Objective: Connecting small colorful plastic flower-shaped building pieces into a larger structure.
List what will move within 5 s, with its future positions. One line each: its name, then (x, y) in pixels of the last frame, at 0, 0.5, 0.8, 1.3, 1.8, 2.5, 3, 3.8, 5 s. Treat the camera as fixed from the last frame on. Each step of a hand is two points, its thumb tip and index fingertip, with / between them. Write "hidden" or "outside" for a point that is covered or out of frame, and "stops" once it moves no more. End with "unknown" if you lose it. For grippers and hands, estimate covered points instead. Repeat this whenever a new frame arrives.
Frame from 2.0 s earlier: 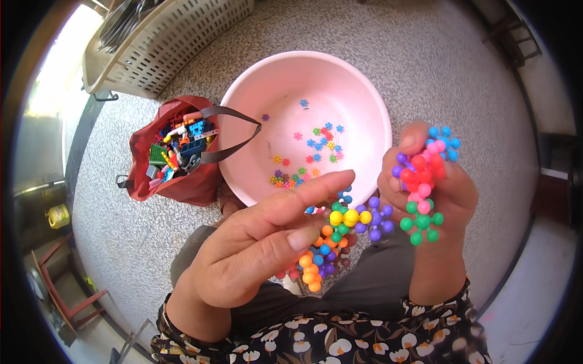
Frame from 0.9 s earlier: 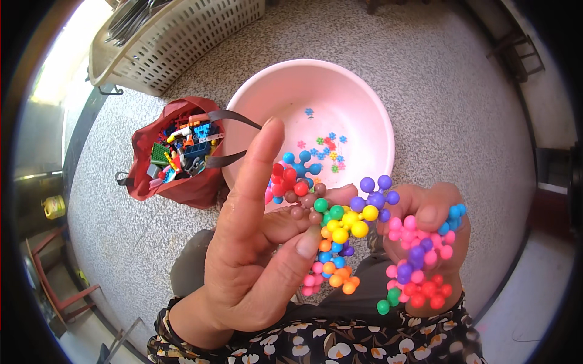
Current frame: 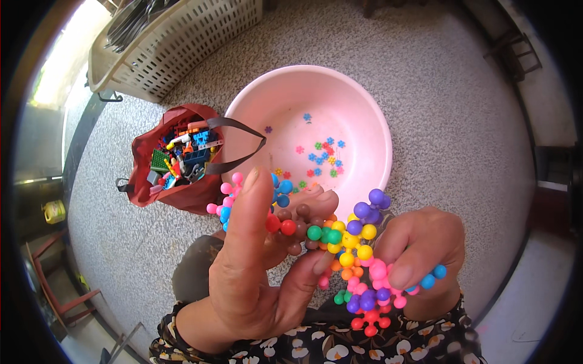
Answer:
large multicolored flower-piece structure: (319, 229) (311, 224) (312, 219) (303, 199) (265, 168) (261, 166) (268, 168) (291, 200) (308, 239)
small multicolored flower-piece cluster: (379, 291) (376, 266) (374, 265) (363, 237) (348, 197) (341, 191) (346, 193) (257, 164) (269, 201)
green flower piece: hidden hidden (403, 238) (409, 240) (396, 217) (390, 205) (398, 205) (388, 170) (367, 183)
left hand: (323, 261)/(253, 162) (316, 255)/(255, 167) (314, 248)/(264, 165) (308, 219)/(277, 160) (306, 180)/(314, 147) (302, 176)/(307, 156) (308, 179)/(318, 161) (251, 170)/(310, 146) (259, 341)/(355, 186)
right hand: (390, 295)/(386, 277) (392, 267)/(380, 228) (374, 255)/(364, 230) (367, 239)/(373, 212) (350, 200)/(356, 176) (342, 191)/(341, 169) (349, 186)/(345, 170) (395, 152)/(381, 131) (381, 177)/(348, 173)

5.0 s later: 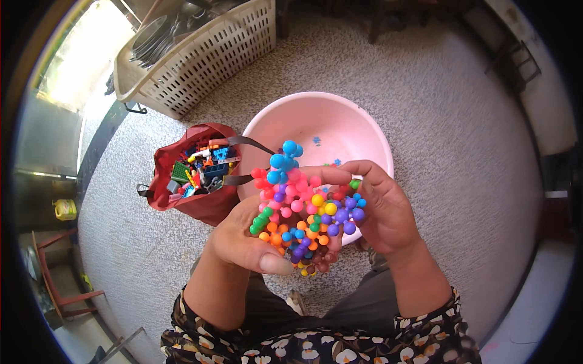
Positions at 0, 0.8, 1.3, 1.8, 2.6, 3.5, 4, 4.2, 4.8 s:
large multicolored flower-piece structure: (306, 211) (312, 263) (326, 237) (323, 227) (316, 208) (311, 204) (308, 202) (274, 179) (206, 198)
small multicolored flower-piece cluster: (281, 184) (299, 239) (312, 212) (322, 207) (311, 188) (310, 187) (307, 184) (261, 158) (177, 178)
green flower piece: (355, 184) (381, 159) (376, 179) (362, 197) (342, 203) (333, 205) (331, 201) (291, 164) (190, 197)
left hand: (265, 281)/(343, 182) (265, 305)/(345, 247) (307, 268)/(349, 224) (321, 234)/(336, 210) (326, 213)/(329, 183) (326, 211)/(324, 191) (322, 208)/(321, 185) (280, 182)/(280, 156) (196, 201)/(191, 167)
right hand: (365, 177)/(341, 177) (379, 161)/(363, 152) (390, 183)/(370, 168) (371, 202)/(363, 186) (353, 205)/(351, 190) (354, 203)/(342, 197) (348, 203)/(339, 190) (351, 162)/(347, 153) (311, 214)/(315, 205)

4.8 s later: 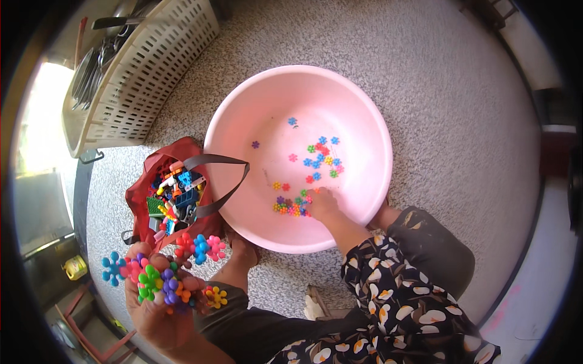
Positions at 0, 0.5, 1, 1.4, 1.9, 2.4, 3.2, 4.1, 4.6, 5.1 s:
large multicolored flower-piece structure: (166, 276) (182, 271) (185, 252) (178, 254) (189, 270) (148, 276) (189, 250) (270, 300) (274, 307) (273, 292)
small multicolored flower-piece cluster: (128, 268) (144, 265) (148, 235) (143, 235) (166, 250) (128, 258) (159, 227) (248, 290) (263, 302) (270, 297)
green flower piece: (149, 283) (171, 275) (178, 234) (172, 229) (198, 265) (144, 275) (194, 231) (319, 303) (322, 315) (328, 295)
red flower piece: hidden hidden (303, 200) (309, 215) hidden hidden (317, 152) (394, 260) (356, 313) (344, 317)
blue flower piece: hidden hidden (308, 190) (313, 205) hidden hidden hidden (435, 254) (410, 313) (398, 322)
green flower piece: hidden hidden (312, 203) (317, 222) hidden hidden hidden hidden hidden hidden
pink flower piece: hidden hidden (319, 196) (327, 215) hidden hidden hidden (451, 264) (427, 316) hidden
left hand: (154, 293)/(139, 239) (168, 291)/(156, 238) (167, 258)/(166, 216) (167, 257)/(169, 216) (189, 286)/(187, 241) (147, 295)/(140, 247) (183, 255)/(183, 218) (298, 324)/(265, 252) (315, 338)/(274, 267) (316, 318)/(269, 266)
right hand: (307, 204)/(309, 193) (301, 218)/(296, 214) (310, 182)/(297, 182) (325, 183)/(300, 194) (273, 172)/(252, 182) (238, 166)/(218, 170) (323, 149)/(313, 146) (406, 257)/(389, 245) (362, 313)/(358, 306) (348, 315)/(347, 312)

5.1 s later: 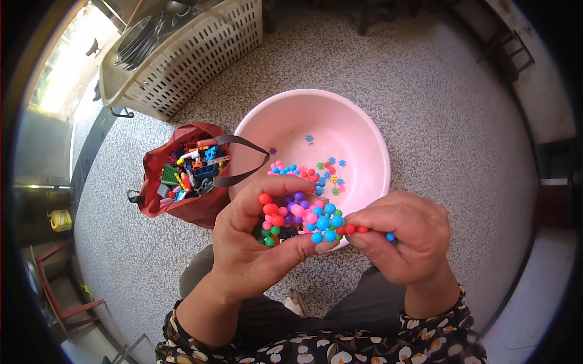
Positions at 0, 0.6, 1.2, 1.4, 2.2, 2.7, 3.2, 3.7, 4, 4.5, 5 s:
large multicolored flower-piece structure: (297, 211) (297, 206) (303, 211) (306, 209) (306, 208) (303, 208) (312, 216) (314, 221) (307, 217) (305, 209) (302, 206)
small multicolored flower-piece cluster: (293, 216) (291, 208) (296, 209) (299, 208) (306, 211) (306, 215) (303, 212) (296, 207) (291, 204) stops
green flower piece: (338, 218) (333, 200) (342, 220) (341, 217) (335, 206) (338, 219) (340, 232) (338, 234) (332, 228) (329, 220) (329, 220)
red flower piece: (351, 229) (349, 219) (352, 223) (353, 220) hidden hidden (357, 227) (349, 231) (344, 224) (344, 216) (341, 216)
blue flower piece: (391, 237) (402, 198) (388, 172) (393, 195) (358, 216) (351, 220) (348, 215) (330, 195) (328, 191) (331, 194) (334, 203)
orange flower piece: hidden (395, 201) (393, 197) hidden hidden hidden (401, 196) (402, 184) (389, 197) (372, 208) (366, 213)
pink flower piece: hidden hidden hidden (420, 208) hidden hidden (427, 202) (421, 207) (418, 210) (412, 214) (413, 222)
left hand: (323, 246)/(302, 186) (317, 235)/(293, 179) (319, 243)/(300, 181) (321, 237)/(301, 179) (331, 234)/(310, 184) (326, 230)/(316, 199) (322, 233)/(319, 199) (323, 242)/(321, 197) (319, 235)/(314, 193) (319, 227)/(309, 186) (319, 227)/(304, 185)
right hand: (352, 232)/(354, 219) (391, 197)/(374, 171) (401, 164)/(374, 165) (399, 192)/(376, 175) (354, 228)/(360, 201) (357, 228)/(360, 210) (389, 207)/(385, 179) (425, 160)/(389, 171) (406, 197)/(380, 184) (365, 227)/(371, 197) (363, 229)/(373, 204)

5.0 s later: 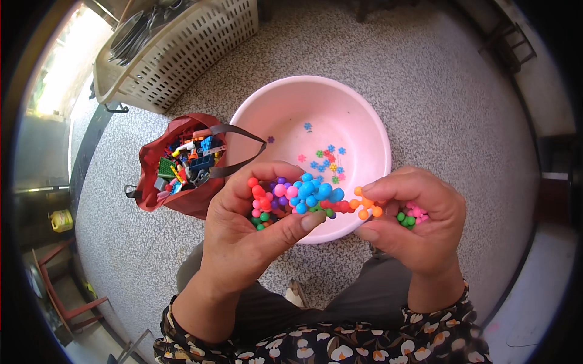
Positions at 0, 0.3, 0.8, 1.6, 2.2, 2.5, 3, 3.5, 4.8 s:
large multicolored flower-piece structure: (296, 197) (292, 200) (292, 201) (299, 199) (296, 199) (295, 199) (308, 202) (301, 217) (308, 210)
small multicolored flower-piece cluster: (281, 195) (279, 200) (282, 206) (283, 202) (280, 202) (279, 202) (287, 190) (277, 190) (285, 204)
green flower piece: (325, 211) (326, 192) (325, 195) (332, 198) (327, 197) (325, 197) (314, 211) (303, 224) (330, 220)
red flower piece: (339, 207) (340, 207) (341, 208) (350, 214) (343, 211) (341, 212) (330, 200) (322, 214) (344, 213)
blue flower piece: (331, 193) (334, 206) (338, 220) (331, 214) (327, 214) (328, 214) (320, 183) (273, 160) (327, 206)
orange flower piece: (365, 204) (364, 202) (362, 210) (369, 213) (362, 213) (359, 214) (345, 204) (310, 201) (358, 215)
green flower piece: (405, 218) (402, 224) (400, 228) (405, 233) (397, 231) (394, 232) (392, 202) (389, 178) (397, 213)
pink flower piece: (417, 214) (415, 217) (412, 220) (419, 224) (410, 224) (407, 224) (409, 206) hidden (432, 223)
left hand: (315, 219)/(298, 174) (314, 222)/(291, 174) (312, 228)/(287, 178) (324, 226)/(302, 180) (320, 220)/(297, 175) (320, 223)/(295, 176) (318, 212)/(307, 175) (284, 216)/(303, 171) (298, 225)/(296, 182)
right hand: (362, 221)/(373, 194) (357, 224)/(371, 192) (350, 227)/(364, 195) (355, 230)/(370, 197) (351, 225)/(367, 199) (349, 225)/(363, 200) (370, 217)/(369, 172) (387, 154)/(372, 140) (393, 229)/(397, 198)

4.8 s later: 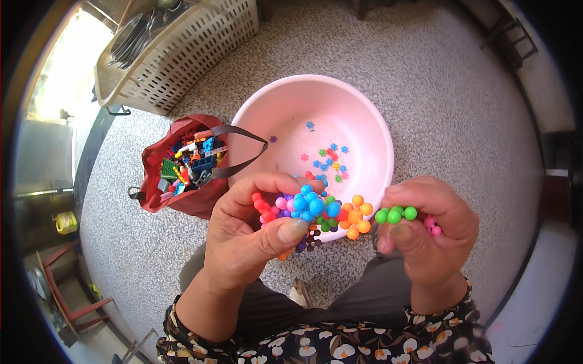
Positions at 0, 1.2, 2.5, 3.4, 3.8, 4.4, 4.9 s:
large multicolored flower-piece structure: (306, 211) (312, 213) (309, 216) (306, 224) (300, 208) (292, 210) (289, 206)
small multicolored flower-piece cluster: (282, 206) (291, 206) (291, 204) (291, 208) (274, 196) (248, 207) (253, 205)
green flower piece: (328, 221) (325, 229) (324, 229) (315, 226) (308, 212) (305, 207) (300, 208)
red flower piece: (342, 215) hidden (325, 217) (326, 204) (320, 196) (303, 219) (302, 213)
blue flower piece: (325, 207) (342, 215) (329, 199) (297, 158) (269, 151) (233, 192) (239, 188)
orange flower piece: (356, 217) (349, 228) (344, 218) (318, 186) (302, 175) (275, 212) (279, 205)
green flower piece: (395, 215) (374, 222) (377, 209) (384, 193) (389, 213) (358, 234) (344, 224)
pink flower piece: (432, 225) (416, 233) (422, 224) (426, 203) (433, 220) (411, 254) (399, 255)
left hand: (295, 227)/(294, 183) (311, 219)/(310, 193) (299, 216)/(308, 189) (268, 194)/(326, 180) (288, 224)/(313, 165) (303, 258)/(295, 164) (317, 235)/(292, 177)
right hand: (391, 231)/(395, 199) (363, 232)/(373, 194) (388, 217)/(385, 179) (400, 198)/(387, 167) (396, 218)/(397, 192) (358, 249)/(370, 230) (352, 232)/(364, 218)

